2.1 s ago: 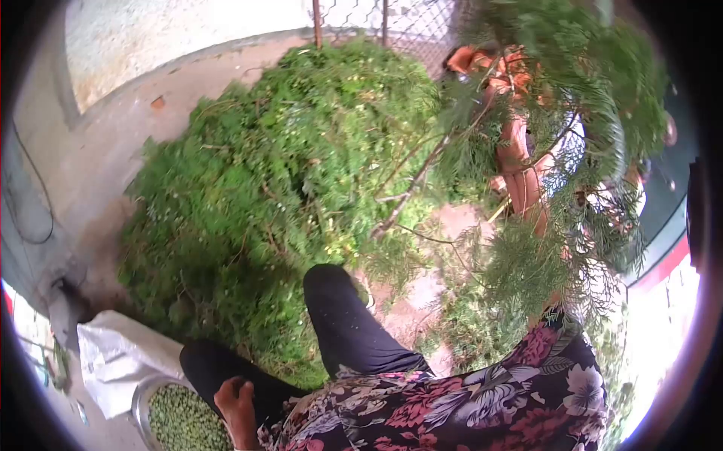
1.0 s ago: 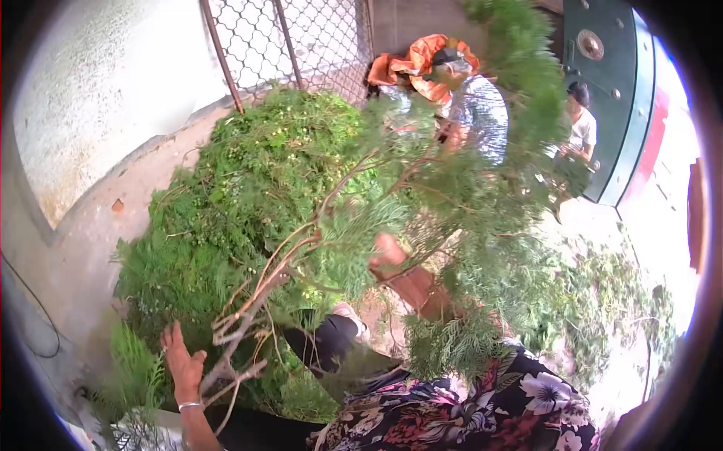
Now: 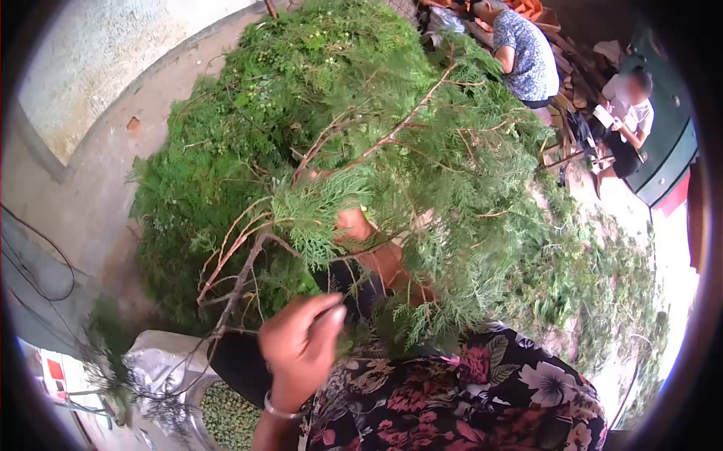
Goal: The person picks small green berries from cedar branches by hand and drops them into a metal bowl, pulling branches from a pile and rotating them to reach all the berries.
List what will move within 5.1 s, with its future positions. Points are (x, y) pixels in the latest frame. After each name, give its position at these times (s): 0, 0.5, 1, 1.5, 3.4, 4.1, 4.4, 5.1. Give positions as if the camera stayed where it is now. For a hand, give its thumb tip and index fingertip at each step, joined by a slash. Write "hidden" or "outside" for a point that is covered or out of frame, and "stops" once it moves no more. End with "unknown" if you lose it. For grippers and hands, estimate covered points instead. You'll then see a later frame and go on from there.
large forked cedar branch: (356, 203) (352, 195) (282, 242) (279, 242) hidden hidden hidden hidden
left hand: (337, 312)/(332, 302) (409, 274)/(397, 273) (386, 278)/(387, 284) (215, 387)/(216, 382) (460, 267)/(467, 236) (223, 290)/(225, 290) (262, 278)/(264, 282) (281, 220)/(280, 222)
right hand: (325, 212)/(319, 178) (321, 200)/(313, 197) (259, 305)/(250, 297) (276, 260)/(269, 245) (527, 351)/(522, 352) (440, 197)/(432, 202) (279, 169)/(279, 175) (260, 226)/(266, 228)

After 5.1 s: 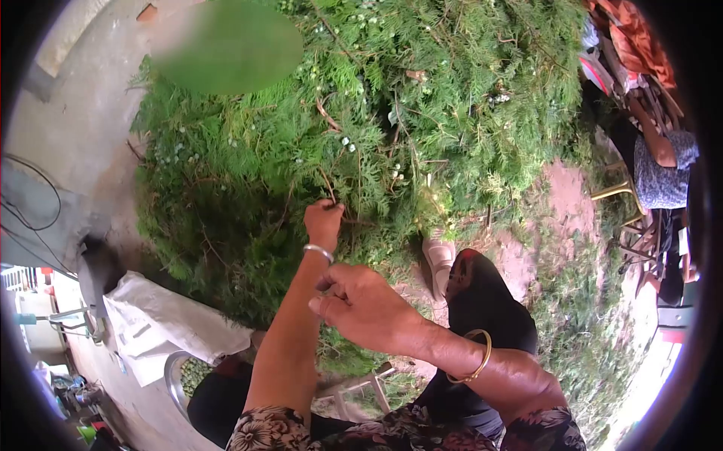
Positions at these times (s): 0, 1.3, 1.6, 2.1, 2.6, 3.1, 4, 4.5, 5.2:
small leafy cedar branch: (339, 214) (272, 253) (261, 262) (259, 269) (262, 281) (268, 286) (253, 297) stops
left hand: (337, 206)/(335, 206) (267, 289)/(248, 279) (271, 283)/(250, 282) (198, 290)/(213, 284) (207, 287)/(206, 274) (266, 299)/(259, 292) (236, 308)/(246, 272) (244, 313)/(242, 278) (245, 304)/(236, 278)
right hand: (317, 300)/(326, 290) (295, 240)/(309, 260) (282, 256)/(298, 273) (277, 260)/(284, 275) (273, 294)/(281, 292) (277, 293)/(280, 291) (272, 276)/(270, 271) (268, 278)/(287, 284) (272, 271)/(284, 275)

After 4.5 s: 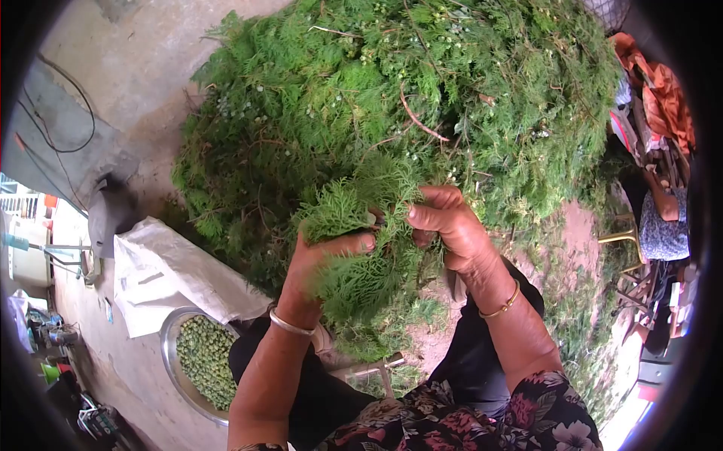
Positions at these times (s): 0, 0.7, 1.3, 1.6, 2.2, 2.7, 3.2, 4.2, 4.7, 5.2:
small leafy cedar branch: (378, 231) (382, 227) (381, 230) (378, 226) (427, 181) (426, 190) (475, 201) (387, 190) (417, 195) (391, 199)
left hand: (375, 235)/(368, 209) (372, 229)/(361, 208) (361, 226)/(370, 211) (356, 216)/(366, 212) (167, 273)/(174, 274) (272, 274)/(275, 265) (402, 229)/(403, 232) (393, 248)/(393, 245) (359, 221)/(350, 205) (315, 203)/(319, 209)
right hand: (404, 208)/(411, 219) (409, 202)/(416, 208) (405, 205)/(408, 214) (401, 204)/(402, 209) (476, 157)/(467, 158) (473, 161)/(463, 164) (484, 171)/(467, 165) (384, 226)/(383, 206) (402, 236)/(400, 213) (380, 254)/(383, 229)

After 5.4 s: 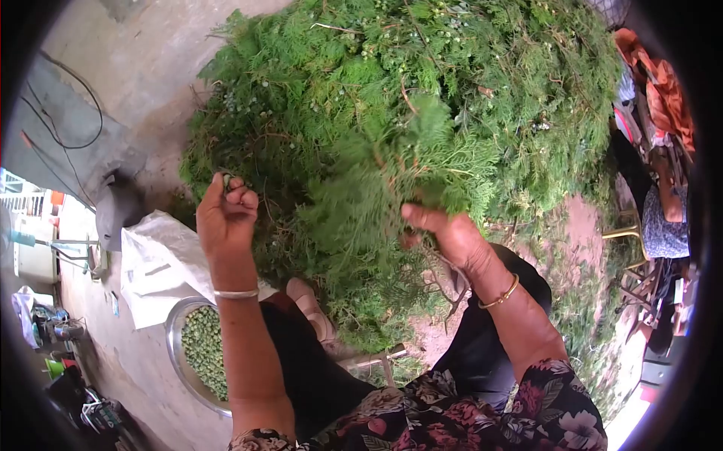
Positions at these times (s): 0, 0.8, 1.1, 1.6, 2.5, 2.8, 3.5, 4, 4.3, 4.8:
small leafy cedar branch: (401, 192) (488, 191) (488, 191) (506, 180) (457, 214) (467, 203) (506, 334) (533, 421) (570, 375) (570, 389)
long curved cedar branch: (411, 106) (411, 106) (411, 106) (411, 106) (411, 106) (464, 164) (471, 207) (450, 181) (611, 267) (577, 322)
thin cedar twig: hidden (376, 166) (376, 166) (391, 140) (552, 192) hidden hidden hidden hidden hidden
left hand: (222, 178)/(223, 180) (191, 364)/(181, 361) (243, 240)/(233, 228) (356, 181)/(354, 180) (420, 246)/(421, 251) (434, 314)/(434, 309) (404, 408)/(404, 401) (384, 416)/(380, 406) (404, 403)/(401, 396) (448, 405)/(450, 396)
right hand: (401, 213)/(394, 203) (492, 155)/(493, 147) (496, 153)/(494, 164) (500, 165)/(508, 158) (475, 191)/(460, 191) (490, 174)/(481, 168) (518, 307)/(505, 283) (582, 407)/(563, 410) (610, 371)/(596, 374) (600, 384)/(590, 393)

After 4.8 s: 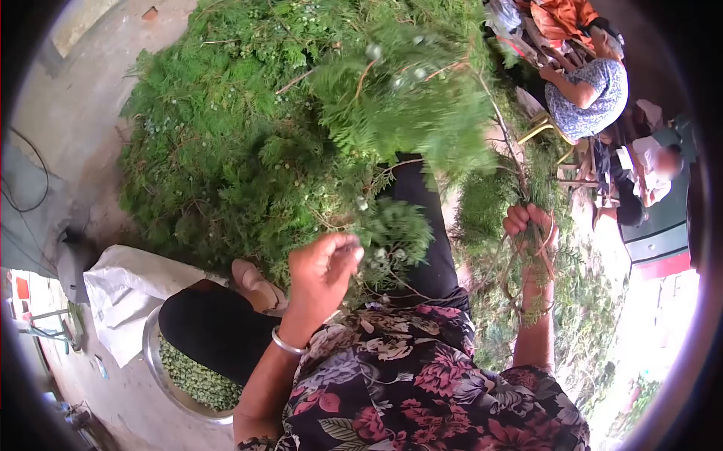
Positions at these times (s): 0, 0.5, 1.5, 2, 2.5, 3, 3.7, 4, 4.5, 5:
small leafy cedar branch: (508, 225) (512, 234) (498, 246) (491, 242) (491, 238) (489, 237) (486, 236) (486, 233) (491, 237) (484, 233)
long curved cedar branch: (452, 147) (447, 149) (427, 198) (420, 210) (425, 205) (418, 207) (413, 205) (414, 208) (414, 207) (409, 214)
left hand: (358, 251)/(355, 242) (374, 210)/(366, 196) (259, 222)/(269, 227) (336, 265)/(340, 251) (352, 263)/(353, 251) (325, 247)/(323, 236) (311, 232)/(305, 244) (321, 229)/(315, 236) (252, 211)/(258, 213) (331, 286)/(335, 283)
right hand: (537, 205)/(535, 221) (535, 227)/(532, 241) (500, 220)/(502, 231) (498, 219)/(494, 229) (503, 220)/(496, 227) (502, 218)/(490, 227) (497, 218)/(493, 225) (491, 210)/(482, 219) (495, 214)/(501, 219) (489, 212)/(486, 220)

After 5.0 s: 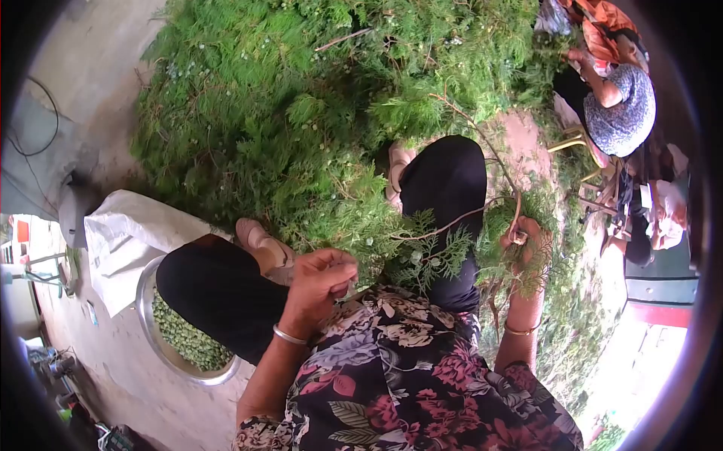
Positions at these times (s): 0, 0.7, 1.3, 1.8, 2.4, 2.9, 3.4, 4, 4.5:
small leafy cedar branch: (514, 239) (515, 242) (512, 244) (511, 245) (500, 243) hidden hidden hidden hidden
long curved cedar branch: (446, 203) (450, 207) (452, 213) (447, 213) (423, 222) (439, 229) (427, 230) stops
left hand: (353, 267)/(356, 264) (296, 198)/(302, 209) (407, 267)/(400, 258) (405, 259)/(406, 261) (339, 235)/(336, 245) (376, 233)/(375, 241) (300, 205)/(313, 208) (391, 243)/(384, 226) (396, 221)/(389, 203)
right hand: (523, 219)/(519, 225) (523, 220)/(531, 222) (528, 213)/(517, 216) (525, 215)/(514, 219) (512, 220)/(518, 225) (435, 248)/(441, 241) (427, 253)/(460, 258) (422, 250)/(447, 258) (428, 255)/(433, 249)

